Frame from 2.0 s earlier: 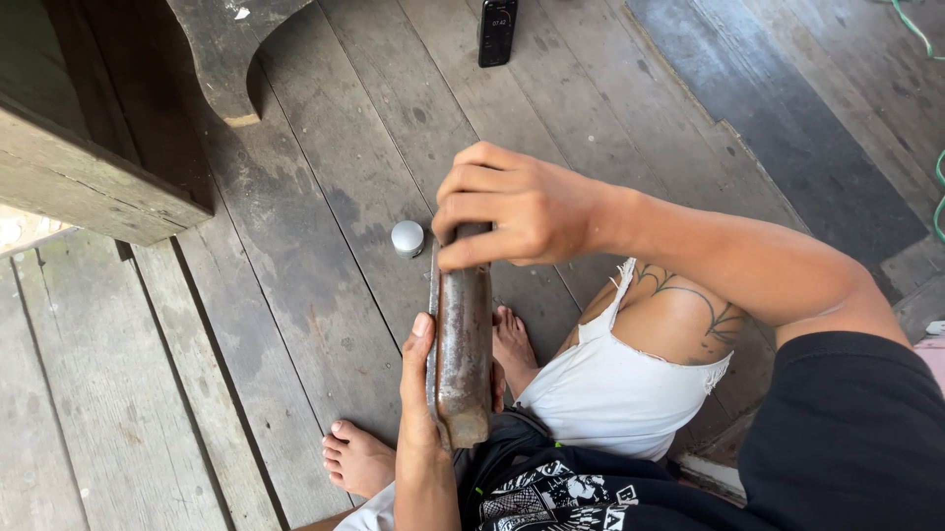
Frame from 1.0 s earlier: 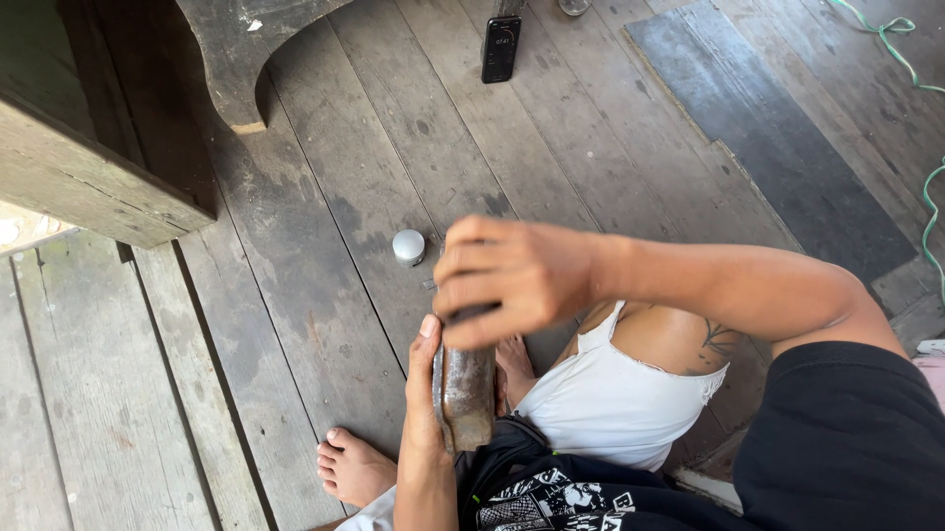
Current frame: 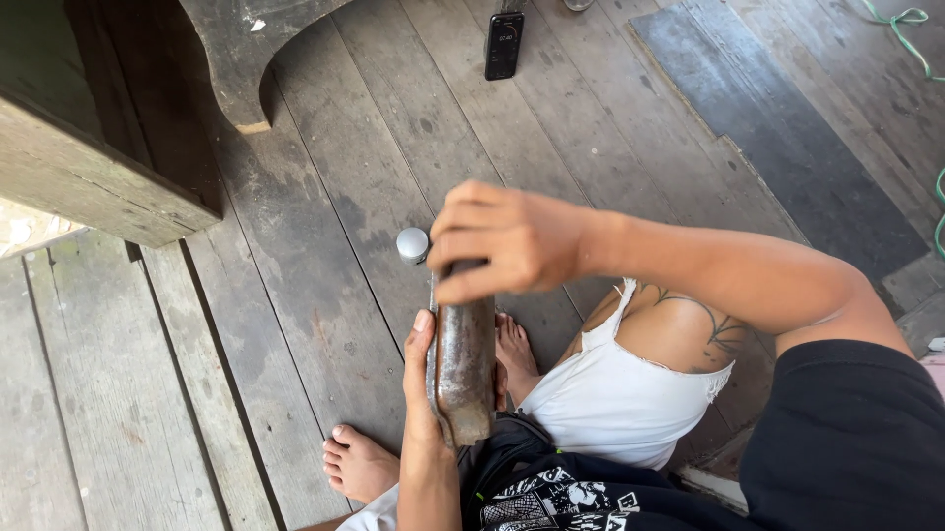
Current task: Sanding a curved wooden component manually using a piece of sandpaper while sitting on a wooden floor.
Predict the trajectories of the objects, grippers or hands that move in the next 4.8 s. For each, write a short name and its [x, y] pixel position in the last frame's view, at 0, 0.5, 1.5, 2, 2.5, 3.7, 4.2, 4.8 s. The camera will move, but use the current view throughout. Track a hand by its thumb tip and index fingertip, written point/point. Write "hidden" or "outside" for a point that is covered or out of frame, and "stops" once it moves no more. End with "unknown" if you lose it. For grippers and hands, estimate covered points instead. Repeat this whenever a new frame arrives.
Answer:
curved rusty-brown component: [464, 344] [479, 345] [483, 341] [479, 336] [478, 331] [471, 325] [453, 329] [449, 329]
folded dark brown sandpaper: [467, 267] [480, 335] [481, 281] [487, 254] [482, 255] [468, 219] [482, 220] [490, 227]
left hand: [416, 318]/[482, 326] [437, 307]/[505, 329] [441, 311]/[506, 321] [444, 311]/[495, 316] [440, 307]/[492, 319] [429, 303]/[495, 316] [403, 315]/[481, 307] [395, 314]/[471, 303]
right hand: [449, 288]/[443, 292] [463, 362]/[463, 355] [471, 315]/[455, 302] [473, 274]/[462, 279] [465, 269]/[459, 279] [449, 240]/[445, 243] [462, 214]/[459, 220] [459, 228]/[460, 221]

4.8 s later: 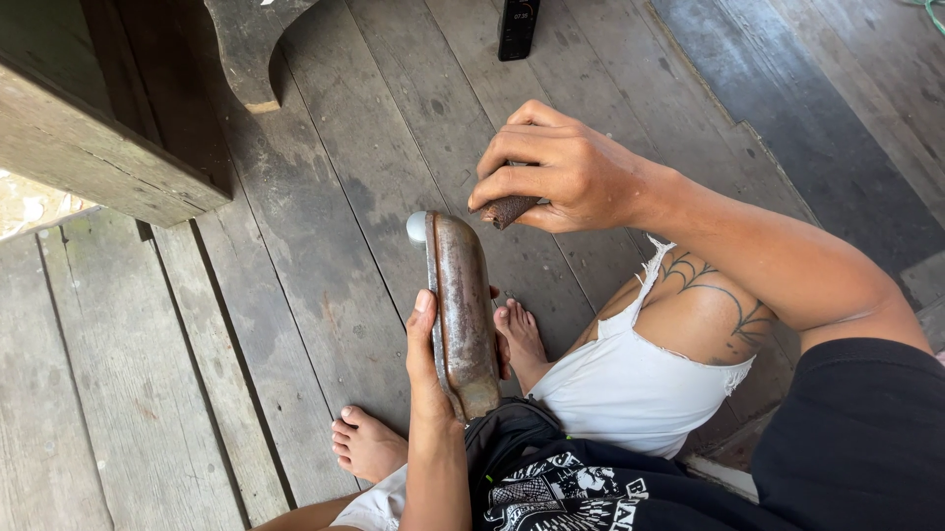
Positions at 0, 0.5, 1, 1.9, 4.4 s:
curved rusty-brown component: [462, 313] [461, 311] [463, 302] [455, 338] [502, 266]
folded dark brown sandpaper: [511, 209] [512, 203] [528, 186] [562, 173] [600, 148]
left hand: [408, 296]/[485, 287] [410, 296]/[487, 285] [425, 293]/[470, 271] [411, 365]/[435, 281] [472, 289]/[484, 243]
right hand: [478, 209]/[479, 202] [475, 204]/[479, 197] [499, 224]/[500, 194] [540, 210]/[535, 161] [600, 150]/[581, 143]

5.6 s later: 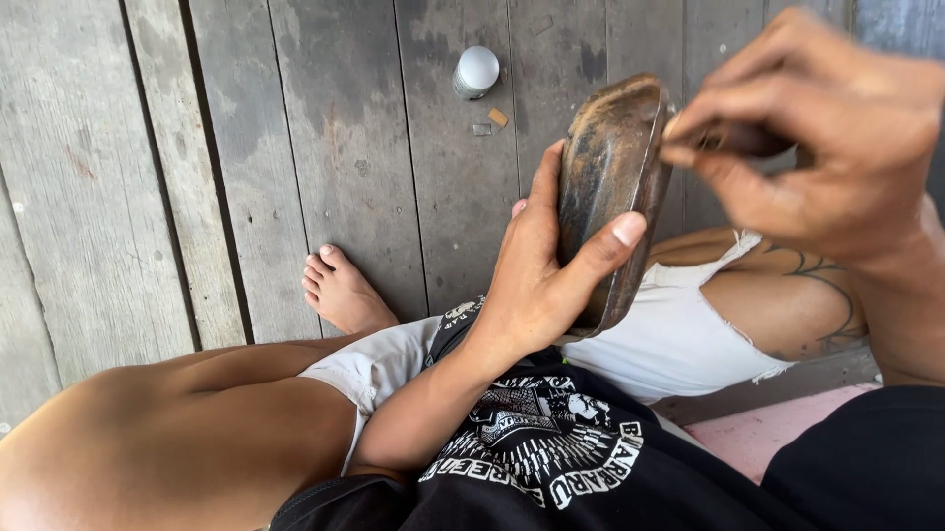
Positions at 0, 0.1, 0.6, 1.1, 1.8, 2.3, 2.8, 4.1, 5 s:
curved rusty-brown component: [614, 199] [621, 194] [616, 208] [589, 222] [580, 227] [592, 232] [589, 235] [600, 242] [583, 243]
folded dark brown sandpaper: [738, 140] [751, 127] [754, 64] [747, 81] [756, 75] [740, 82] [729, 152] [687, 107] [669, 135]
left hand: [628, 231]/[579, 142] [634, 235]/[570, 141] [609, 230]/[581, 157] [576, 219]/[575, 158] [567, 213]/[576, 158] [575, 223]/[580, 161] [574, 224]/[582, 162] [608, 286]/[580, 166] [606, 278]/[575, 174]
right hand: [669, 141]/[688, 124] [682, 135]/[702, 120] [729, 82]/[711, 17] [709, 108]/[774, 56] [751, 51]/[740, 14] [696, 146]/outside [705, 138]/[715, 118] [654, 156]/[641, 96] [620, 172]/[600, 159]

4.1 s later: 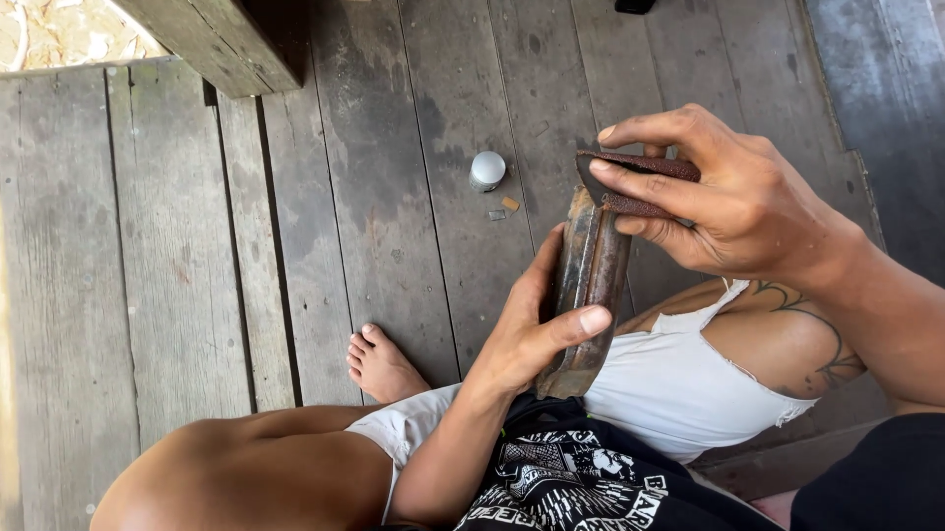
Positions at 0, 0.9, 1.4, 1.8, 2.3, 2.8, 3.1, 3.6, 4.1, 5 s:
curved rusty-brown component: [591, 288] [579, 291] [574, 297] [580, 294] [592, 278] [591, 273] [617, 283] [595, 271] stops
folded dark brown sandpaper: [635, 177] [626, 198] [613, 258] [621, 204] [826, 66] [754, 170] [693, 176] [665, 248] [669, 240] [655, 232]
left hand: [594, 319]/[571, 230] [595, 314]/[569, 236] [600, 318]/[585, 237] [601, 314]/[575, 237] [599, 338]/[579, 231] [602, 376]/[562, 216] [619, 438]/[572, 227] [605, 389]/[579, 219] [610, 368]/[603, 236] [602, 358]/[587, 230]
right hand: [619, 215]/[597, 173] [597, 230]/[574, 221] [590, 285]/[567, 272] [593, 266]/[571, 229] [837, 94]/[804, 52] [715, 242]/[720, 189] [667, 222]/[667, 188] [636, 295]/[616, 262] [639, 267]/[624, 237] [625, 266]/[604, 243]

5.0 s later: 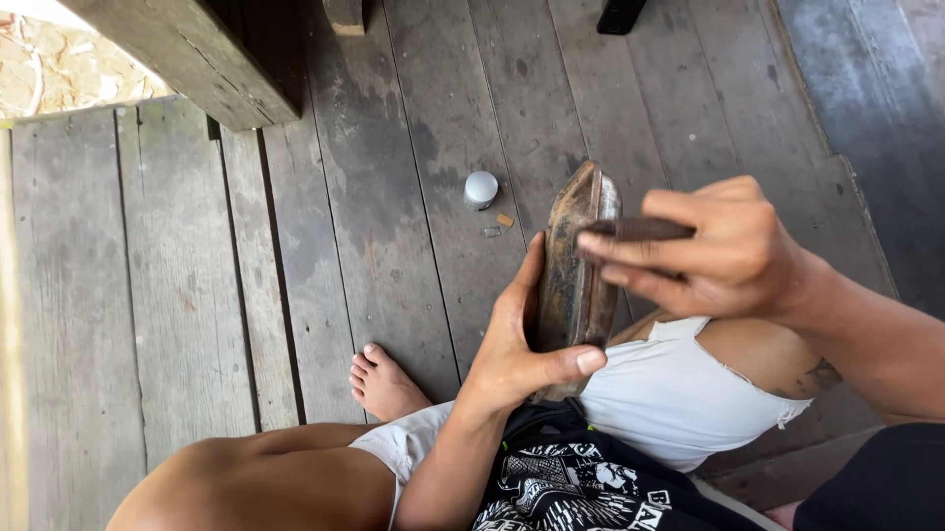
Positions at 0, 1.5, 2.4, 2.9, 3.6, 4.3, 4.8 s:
curved rusty-brown component: [576, 280] [570, 271] [572, 272] [565, 276] [551, 270] [558, 269] [559, 273]
folded dark brown sandpaper: [635, 233] [626, 261] [623, 245] [611, 243] [610, 267] [609, 224] [605, 163]
left hand: [591, 359]/[573, 235] [593, 342]/[542, 232] [598, 341]/[550, 230] [590, 338]/[543, 233] [599, 329]/[520, 229] [607, 335]/[523, 236] [611, 339]/[524, 235]
right hand: [609, 268]/[586, 246] [602, 291]/[577, 279] [605, 269]/[595, 262] [597, 271]/[583, 261] [599, 297]/[568, 289] [598, 256]/[564, 252] [589, 193]/[557, 188]

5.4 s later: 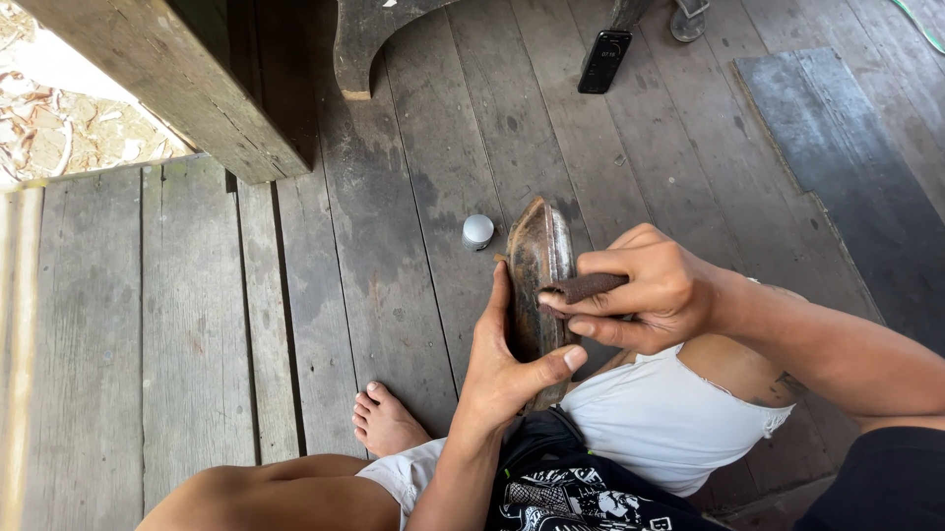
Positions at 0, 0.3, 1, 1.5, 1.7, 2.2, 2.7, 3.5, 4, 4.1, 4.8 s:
curved rusty-brown component: [539, 298] [546, 303] [538, 303] [553, 316] [550, 307] [547, 311] [547, 316] [552, 306] [548, 304] [549, 302] [536, 309]
folded dark brown sandpaper: [583, 288] [586, 270] [568, 254] [582, 210] [584, 252] [585, 257] [574, 215] [587, 245] [582, 257] [583, 263] [567, 271]
left hand: [585, 358]/[509, 265] [589, 364]/[519, 268] [563, 351]/[519, 268] [575, 369]/[547, 269] [577, 367]/[535, 267] [571, 368]/[533, 272] [566, 371]/[527, 271] [578, 367]/[521, 266] [575, 369]/[517, 264] [577, 372]/[518, 261] [565, 372]/[511, 268]
right hand: [574, 317]/[544, 310] [577, 309]/[541, 301] [563, 288]/[539, 278] [578, 247]/[550, 232] [577, 283]/[554, 269] [574, 290]/[547, 278] [567, 246]/[542, 232] [579, 283]/[553, 270] [568, 292]/[545, 278] [569, 296]/[544, 281] [555, 305]/[535, 296]

